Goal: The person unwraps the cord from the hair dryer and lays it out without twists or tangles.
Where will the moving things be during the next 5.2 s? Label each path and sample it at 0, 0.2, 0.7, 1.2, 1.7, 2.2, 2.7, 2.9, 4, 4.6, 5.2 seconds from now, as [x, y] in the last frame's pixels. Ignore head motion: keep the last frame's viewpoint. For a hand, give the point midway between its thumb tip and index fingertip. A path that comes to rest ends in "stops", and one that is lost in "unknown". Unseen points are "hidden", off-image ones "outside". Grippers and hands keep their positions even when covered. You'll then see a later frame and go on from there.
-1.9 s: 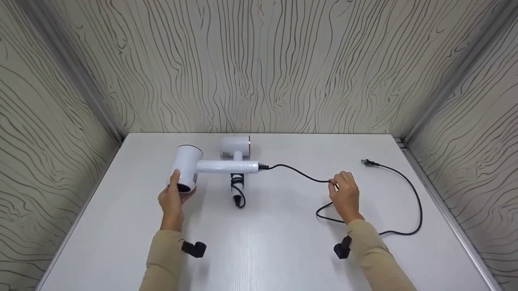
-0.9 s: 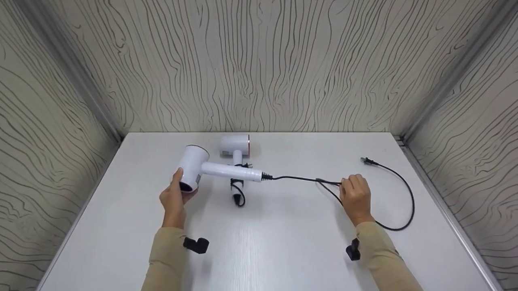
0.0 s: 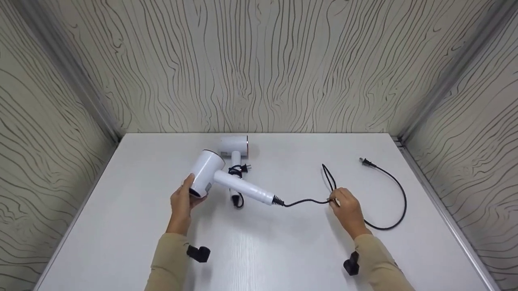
white hair dryer with black cord: [226, 179] [233, 185] [249, 190] [259, 193] [267, 197] [275, 199] [280, 201] [282, 202] [284, 202] stops
left hand: [201, 186] [208, 186] [227, 187] [237, 187] [247, 190] [255, 193] [260, 196] [260, 197] [262, 200] stops
right hand: [338, 205] [333, 209] [332, 211] [342, 212] [347, 210] [336, 211] [324, 218] [323, 219] [321, 224] [320, 234] [321, 233]

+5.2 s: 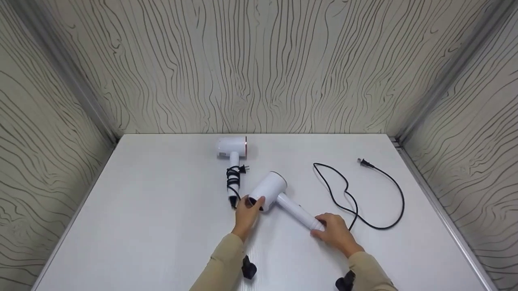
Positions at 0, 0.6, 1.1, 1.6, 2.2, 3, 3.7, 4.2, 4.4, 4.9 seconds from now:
white hair dryer with black cord: [286, 203] [287, 198] [290, 189] [292, 176] [296, 162] [295, 158] stops
left hand: [261, 203] [258, 209] [246, 213] [224, 214] [216, 218] [217, 220] stops
right hand: [319, 234] [319, 229] [318, 222] [315, 213] [309, 196] [305, 190] [309, 193] [307, 190] [304, 190] [290, 194]

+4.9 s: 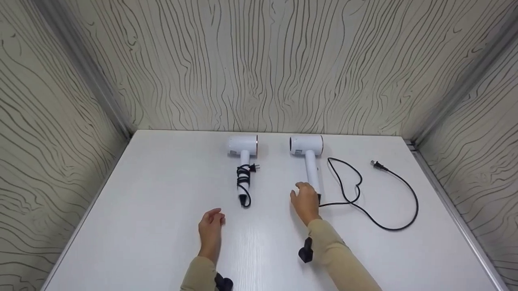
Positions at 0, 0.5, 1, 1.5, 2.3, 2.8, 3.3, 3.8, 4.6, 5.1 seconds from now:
white hair dryer with black cord: [244, 159] [244, 159] [244, 159] [244, 159] [244, 160] [247, 170] [250, 178] stops
right hand: [300, 195] [276, 198] [259, 200] [251, 198] [257, 202] [277, 209] [283, 204] [270, 197] [266, 198] [270, 195]

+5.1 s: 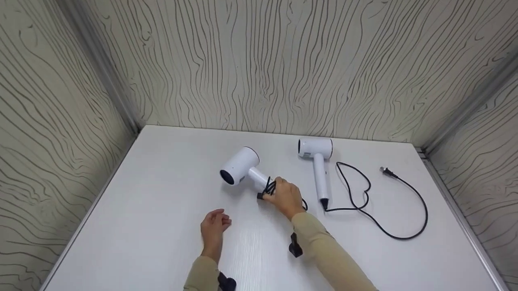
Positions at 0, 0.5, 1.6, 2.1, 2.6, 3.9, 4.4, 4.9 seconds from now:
white hair dryer with black cord: [257, 177] [264, 176] [260, 180] [259, 183] [256, 186] [248, 181] stops
left hand: [230, 219] [226, 213] [230, 191] [235, 194] [237, 199] [228, 197] stops
right hand: [277, 198] [285, 197] [284, 199] [282, 200] [281, 202] [284, 196] [281, 204] [276, 211]

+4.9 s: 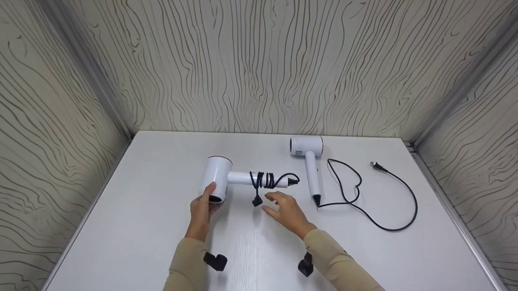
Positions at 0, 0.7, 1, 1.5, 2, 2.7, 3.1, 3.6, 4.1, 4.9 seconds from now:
white hair dryer with black cord: [238, 178] [240, 178] [238, 178] [233, 179] [233, 184] [237, 190] [231, 182] [223, 174] [223, 172] [228, 171]
left hand: [220, 195] [223, 195] [220, 195] [213, 196] [213, 196] [217, 199] [211, 194] [202, 190] [201, 187] [208, 188]
right hand: [269, 209] [262, 209] [264, 211] [274, 201] [288, 185] [305, 182] [303, 196] [294, 209] [293, 206] [288, 207]

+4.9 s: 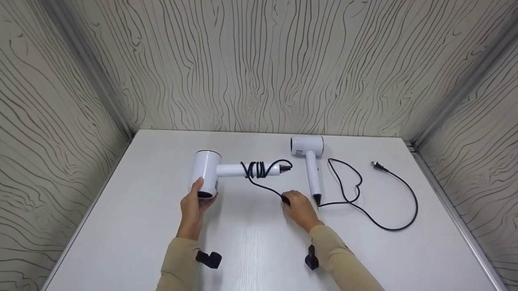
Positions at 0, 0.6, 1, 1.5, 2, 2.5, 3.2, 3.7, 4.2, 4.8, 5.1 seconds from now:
white hair dryer with black cord: [228, 170] [228, 170] [230, 170] [230, 170] [226, 171] [225, 177] [227, 181] [227, 181] [228, 179] [224, 176] [223, 175]
right hand: [289, 207] [279, 206] [267, 203] [264, 202] [270, 197] [281, 186] [290, 180] [291, 176] [293, 176] [291, 192] [286, 199]

